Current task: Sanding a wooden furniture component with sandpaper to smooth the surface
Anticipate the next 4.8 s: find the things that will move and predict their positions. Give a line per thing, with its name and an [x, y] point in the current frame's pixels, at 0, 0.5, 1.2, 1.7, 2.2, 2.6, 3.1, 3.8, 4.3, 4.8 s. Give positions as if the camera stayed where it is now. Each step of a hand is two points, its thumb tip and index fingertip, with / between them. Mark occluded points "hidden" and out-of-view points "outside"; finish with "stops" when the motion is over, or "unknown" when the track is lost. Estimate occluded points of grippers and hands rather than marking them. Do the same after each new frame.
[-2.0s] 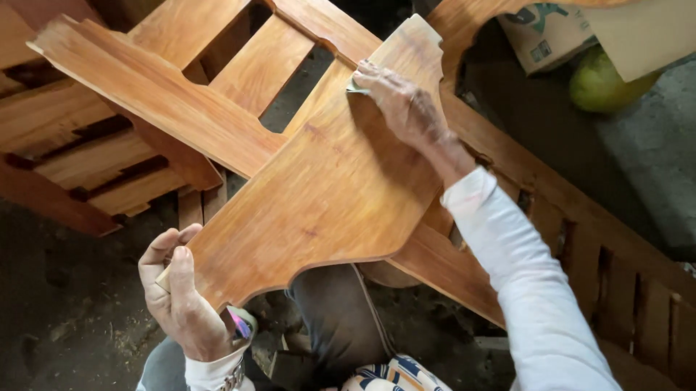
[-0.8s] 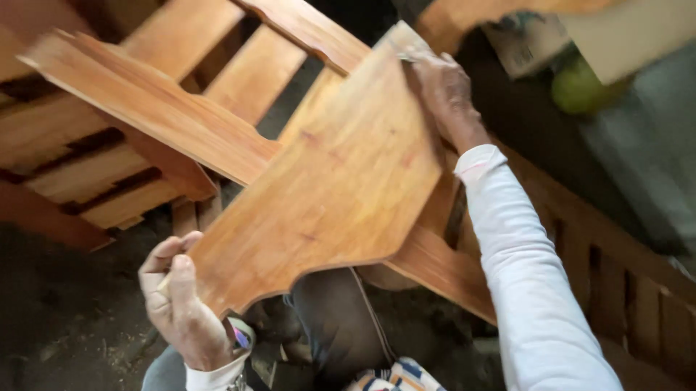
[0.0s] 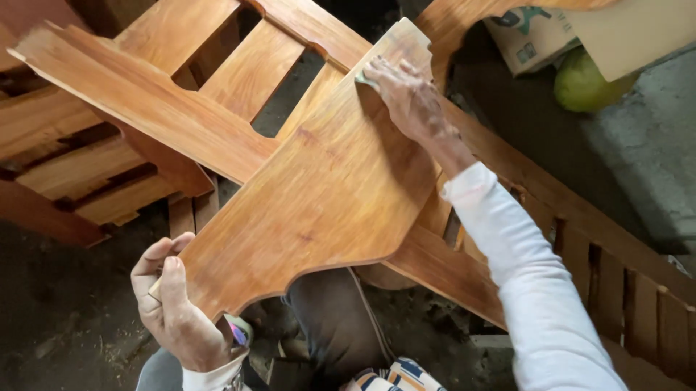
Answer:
folded green sandpaper: [367, 76] [362, 87] [410, 53] [405, 84] [397, 99] [386, 104] [403, 92] [410, 126] [411, 143] [403, 137]
left hand: [169, 268]/[167, 247] [172, 269]/[169, 247] [179, 265]/[174, 244] [179, 266]/[176, 244] [177, 267]/[174, 245] [177, 265]/[178, 244] [179, 264]/[175, 243] [180, 264]/[177, 244] [182, 261]/[182, 239] [177, 259]/[175, 239]
right hand: [385, 83]/[371, 69] [381, 92]/[366, 83] [420, 63]/[409, 54] [419, 89]/[402, 79] [413, 96]/[397, 87] [404, 108]/[387, 97] [417, 97]/[400, 85] [420, 126]/[405, 120] [425, 142]/[408, 132] [418, 144]/[401, 131]

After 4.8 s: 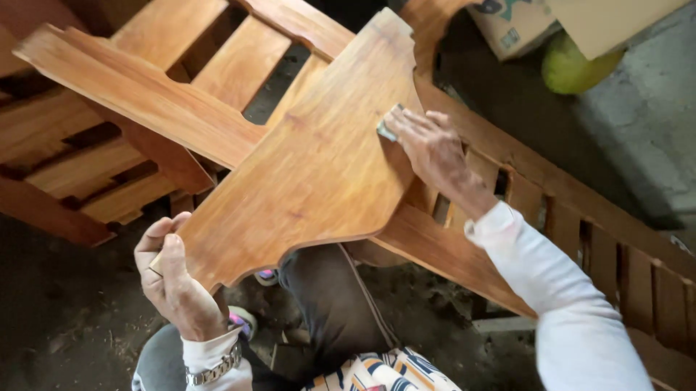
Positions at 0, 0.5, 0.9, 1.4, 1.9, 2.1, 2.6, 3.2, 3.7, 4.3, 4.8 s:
shaped wooden panel: [306, 172] [306, 175] [297, 164] [302, 166] [299, 169] [299, 164] [297, 167] [290, 168] [286, 167] [282, 166] [279, 173]
folded green sandpaper: [387, 127] [394, 129] [393, 82] [386, 83] [374, 77] [325, 134] [321, 105] [290, 127] [291, 94] [288, 124] [274, 137]
left hand: [168, 245]/[166, 226] [170, 242]/[168, 225] [152, 229]/[150, 209] [146, 227]/[169, 209] [144, 232]/[171, 211] [144, 233]/[171, 210] [140, 230]/[167, 210] [141, 237]/[172, 213] [133, 243]/[173, 213] [119, 242]/[164, 212] [116, 241]/[167, 209]
right hand: [403, 133]/[385, 121] [407, 138]/[393, 119] [398, 97]/[390, 90] [392, 93]/[384, 86] [377, 87]/[371, 81] [340, 142]/[324, 129] [351, 115]/[326, 100] [305, 129]/[288, 116] [304, 99]/[305, 107] [298, 127]/[298, 123] [289, 146]/[283, 137]

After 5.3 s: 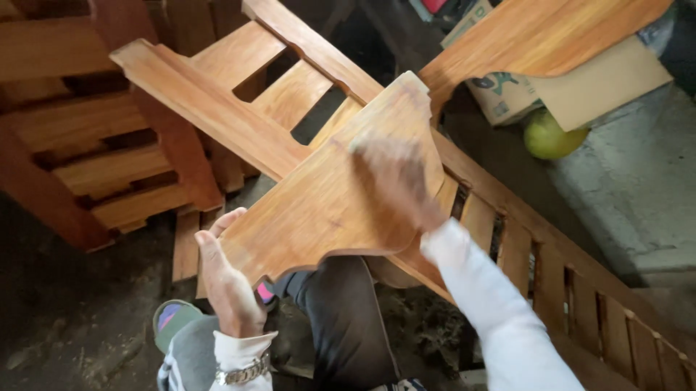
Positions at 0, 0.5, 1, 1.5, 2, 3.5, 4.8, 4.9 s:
shaped wooden panel: [338, 188] [348, 184] [351, 183] [349, 183] [352, 177] stops
folded green sandpaper: [359, 146] [407, 143] [422, 151] [430, 169] [428, 188] [381, 220] [419, 201] [404, 221]
left hand: [195, 232]/[235, 211] [209, 232]/[247, 210] [214, 233]/[246, 212] [213, 233]/[245, 211] [214, 233]/[243, 211] [190, 235]/[232, 213] [205, 228]/[236, 212] [205, 229]/[236, 212]
right hand: [369, 153]/[361, 146] [415, 153]/[414, 152] [429, 163]/[425, 156] [437, 183]/[429, 173] [439, 200]/[424, 195] [384, 227]/[383, 213] [420, 212]/[421, 211] [410, 225]/[412, 224]

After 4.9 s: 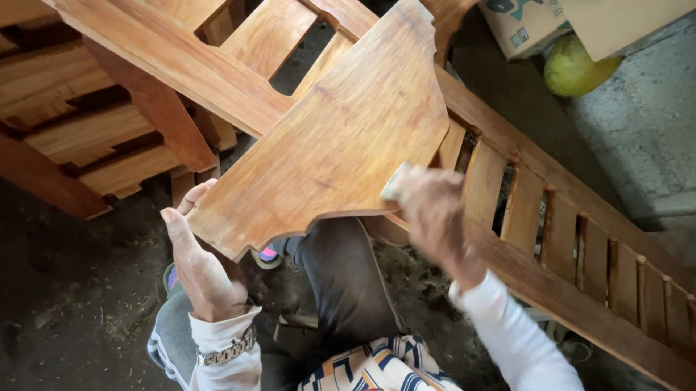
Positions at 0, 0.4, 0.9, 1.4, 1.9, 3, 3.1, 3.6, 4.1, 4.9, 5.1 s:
shaped wooden panel: [328, 138] [328, 136] [328, 134] [330, 135] [324, 138] [318, 147] [317, 149] [318, 147] [310, 157] [291, 175] [293, 174]
folded green sandpaper: [395, 185] [404, 166] [405, 173] [397, 174] [381, 156] [334, 133] [376, 98] [293, 156] [248, 212] [333, 74] [312, 100]
left hand: [159, 207]/[199, 184] [158, 207]/[199, 184] [166, 202]/[200, 182] [167, 200]/[203, 179] [142, 213]/[193, 185] [126, 202]/[172, 175] [128, 204]/[174, 177] [121, 215]/[172, 180] [107, 227]/[164, 186] stops
right hand: [401, 189]/[404, 188] [407, 182]/[403, 178] [401, 187]/[400, 178] [396, 189]/[394, 185] [398, 164]/[390, 162] [366, 126]/[374, 129] [378, 108]/[381, 106] [306, 165]/[304, 158] [263, 210]/[248, 208] [338, 86]/[333, 82] [328, 130]/[331, 125]

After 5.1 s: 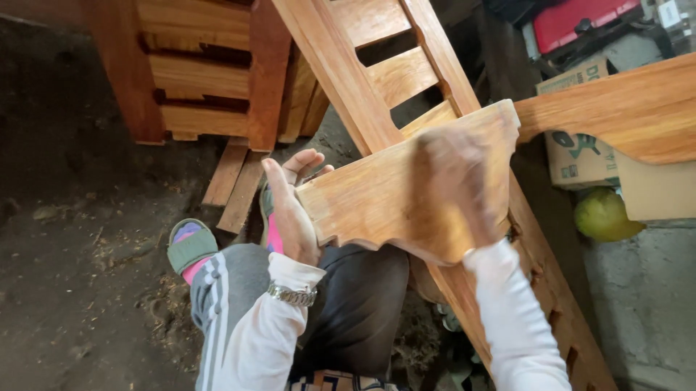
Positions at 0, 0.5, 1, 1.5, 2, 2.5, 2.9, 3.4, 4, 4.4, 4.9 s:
shaped wooden panel: [419, 190] [421, 187] [427, 190] [422, 188] [420, 188] [422, 190] [424, 185] [430, 186] stops
folded green sandpaper: [430, 139] [491, 120] [416, 159] [392, 161] [393, 154] [387, 152] [381, 166] [408, 157] [366, 187] [422, 168] [408, 174]
left hand: [261, 162]/[309, 152] [264, 161]/[310, 150] [263, 164]/[310, 154] [263, 168]/[309, 155] [264, 168]/[309, 154] [266, 167]/[310, 154] [264, 167]/[310, 153] [267, 166]/[312, 154] [265, 165]/[314, 154] [277, 162]/[311, 157] [294, 164]/[313, 157]
right hand: [431, 167]/[433, 164] [490, 124]/[491, 126] [417, 173]/[413, 162] [393, 171]/[386, 166] [392, 168]/[384, 162] [384, 161]/[383, 153] [385, 182]/[375, 168] [402, 169]/[398, 174] [380, 192]/[371, 182] [419, 178]/[411, 172] [410, 183]/[402, 183]

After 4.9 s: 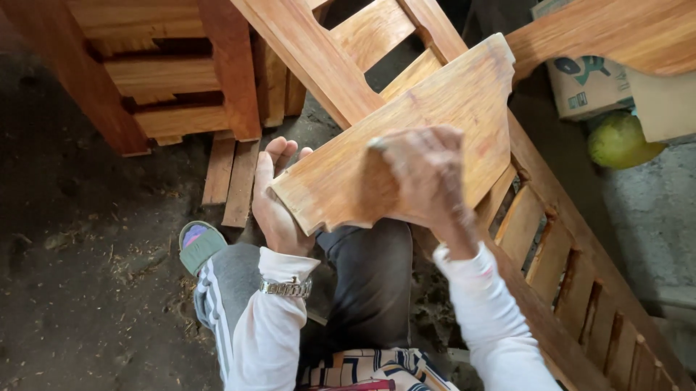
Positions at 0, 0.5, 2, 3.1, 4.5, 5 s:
shaped wooden panel: [408, 147] [410, 146] [414, 159] [416, 153] [429, 152] [434, 156]
folded green sandpaper: [377, 144] [406, 138] [391, 208] [394, 211] [343, 194] [379, 206]
left hand: [259, 157]/[279, 145] [269, 154]/[285, 140] [271, 168]/[302, 157] [264, 167]/[300, 156] [340, 230]/[355, 199] [366, 230]/[385, 205]
right hand: [381, 153]/[373, 155] [402, 149]/[394, 146] [428, 206]/[419, 204] [389, 224]/[385, 220] [457, 146]/[462, 129] [467, 141]/[467, 130]

